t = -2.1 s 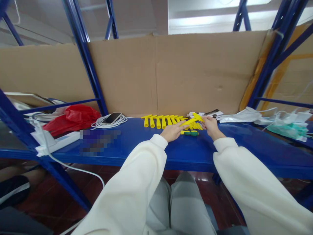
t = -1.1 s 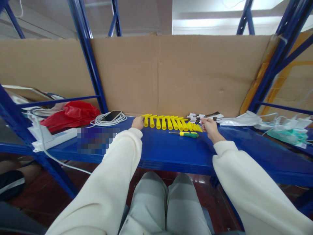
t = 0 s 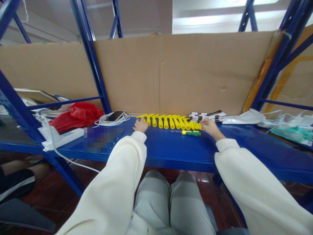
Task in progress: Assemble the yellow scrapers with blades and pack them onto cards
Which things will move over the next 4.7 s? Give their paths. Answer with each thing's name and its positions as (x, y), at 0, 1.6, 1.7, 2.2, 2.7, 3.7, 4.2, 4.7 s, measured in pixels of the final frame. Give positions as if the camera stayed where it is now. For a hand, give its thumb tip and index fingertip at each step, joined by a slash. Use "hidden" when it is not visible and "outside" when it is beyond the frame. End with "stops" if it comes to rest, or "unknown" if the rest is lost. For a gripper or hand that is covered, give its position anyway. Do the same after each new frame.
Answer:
yellow scraper handle: (142, 119) (141, 115) (142, 114) (165, 110) (184, 117) (170, 120) (166, 127) (167, 128)
green and yellow screwdriver: (190, 133) (190, 133) (190, 133) (190, 133) (190, 133) (190, 133) (189, 133) (216, 134)
left hand: (145, 123)/(143, 117) (140, 117)/(139, 117) (140, 118)/(139, 117) (160, 114)/(156, 114) (172, 123)/(174, 121) (168, 126)/(174, 118) (169, 129)/(176, 122) (173, 129)/(177, 124)
right hand: (201, 125)/(200, 123) (201, 127)/(199, 125) (201, 126)/(198, 125) (196, 116)/(196, 120) (196, 116)/(198, 118) (190, 123)/(191, 125) (187, 134)/(187, 133) (214, 138)/(218, 136)

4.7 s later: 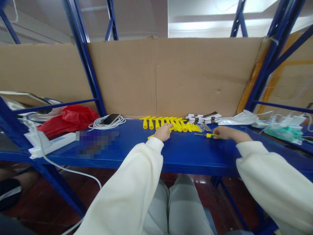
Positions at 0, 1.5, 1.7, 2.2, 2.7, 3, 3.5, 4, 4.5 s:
green and yellow screwdriver: (213, 136) (220, 136) stops
metal scraper blade: hidden (188, 121) (178, 125) (180, 127) (181, 127) (181, 127) (181, 128) (180, 127) (179, 124)
left hand: (170, 131)/(174, 127) (171, 132)/(175, 127) (171, 132)/(175, 127) (172, 131)/(176, 126) (172, 132)/(179, 128) (170, 133)/(180, 129) (171, 133)/(181, 130) (172, 132)/(179, 126) (171, 131)/(177, 124)
right hand: (211, 139)/(215, 137) (191, 123)/(193, 125) (182, 128)/(185, 129) (181, 131)/(185, 133) (180, 131)/(184, 133) (180, 131)/(185, 133) (180, 132)/(185, 134) (188, 122)/(189, 124) (198, 128)/(195, 128)

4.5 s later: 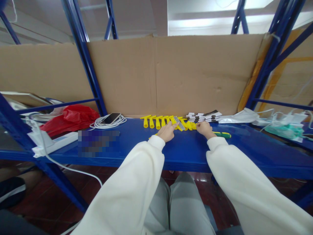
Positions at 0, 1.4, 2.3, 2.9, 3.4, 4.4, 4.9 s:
metal scraper blade: (179, 123) (181, 125) (183, 128) hidden hidden hidden hidden
yellow blade clamp plate: hidden hidden (189, 122) (182, 128) stops

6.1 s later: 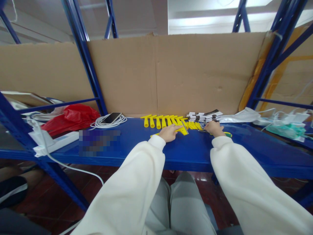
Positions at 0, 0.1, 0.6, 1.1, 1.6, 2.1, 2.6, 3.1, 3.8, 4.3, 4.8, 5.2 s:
yellow scraper handle: (171, 131) (171, 131) (171, 131) (171, 131) (171, 133) (171, 133) (172, 133) (171, 130) (171, 131) (171, 131) (170, 130) (169, 121)
yellow blade clamp plate: (182, 127) (182, 127) (182, 128) (182, 128) (186, 133) (186, 133) (186, 132) (182, 124) (181, 128) (181, 128) (180, 124) (174, 116)
left hand: (177, 132)/(182, 126) (176, 132)/(182, 126) (176, 132)/(182, 126) (176, 132)/(182, 127) (178, 134)/(186, 131) (178, 134)/(185, 131) (178, 133)/(186, 129) (176, 129)/(181, 124) (177, 131)/(180, 123) (176, 131)/(179, 124) (175, 128)/(178, 121) (172, 119)/(174, 112)
right hand: (206, 127)/(205, 128) (206, 127)/(205, 128) (205, 127)/(204, 127) (205, 127)/(203, 127) (185, 125)/(186, 126) (184, 126)/(185, 127) (184, 125)/(185, 125) (181, 125)/(183, 124) (177, 128)/(180, 131) (177, 128)/(181, 132) (181, 119)/(183, 125) (190, 124)/(188, 127)

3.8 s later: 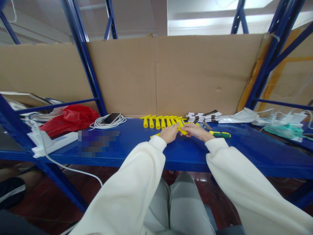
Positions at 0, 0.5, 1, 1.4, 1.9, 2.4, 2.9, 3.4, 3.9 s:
yellow scraper handle: (171, 131) (170, 131) (170, 130) (169, 121) (164, 133) (165, 135) (165, 136) (166, 137) (167, 138)
yellow blade clamp plate: (181, 128) (181, 128) (180, 125) (173, 116) (164, 116) (169, 121) (170, 121) (172, 122) (173, 122)
left hand: (177, 131)/(179, 124) (175, 131)/(178, 124) (175, 129)/(178, 121) (172, 119)/(174, 113) (169, 119)/(166, 119) (173, 126)/(171, 124) (173, 126)/(172, 125) (175, 127)/(173, 125) (176, 128)/(175, 126)
right hand: (177, 128)/(180, 131) (176, 129)/(181, 132) (181, 119)/(182, 125) (189, 125)/(188, 128) (198, 126)/(194, 128) (201, 122)/(198, 123) (201, 120)/(198, 121) (199, 121)/(197, 122) (195, 122)/(195, 119)

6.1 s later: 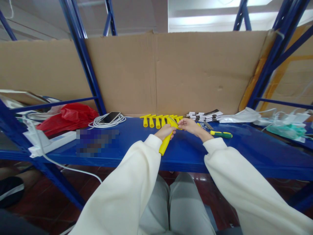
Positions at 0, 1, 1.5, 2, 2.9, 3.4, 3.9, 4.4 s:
green and yellow screwdriver: (219, 134) (219, 134) (217, 134) (212, 128) (203, 115) (195, 118) (192, 118) (191, 119)
yellow blade clamp plate: (173, 122) (167, 120) (167, 121) (166, 120) (167, 121) stops
left hand: (176, 129)/(175, 129) (173, 125)/(171, 124) (170, 124)/(168, 123) (171, 124)/(169, 123) (173, 123)/(169, 123) (172, 124)/(170, 123) (175, 126)/(173, 124) (173, 127)/(173, 125)
right hand: (177, 127)/(178, 125) (191, 121)/(192, 119) (213, 136)/(213, 133) (207, 130)/(207, 127) (200, 113)/(204, 114) (199, 107)/(202, 114) (196, 110)/(198, 115) (195, 111)/(198, 115)

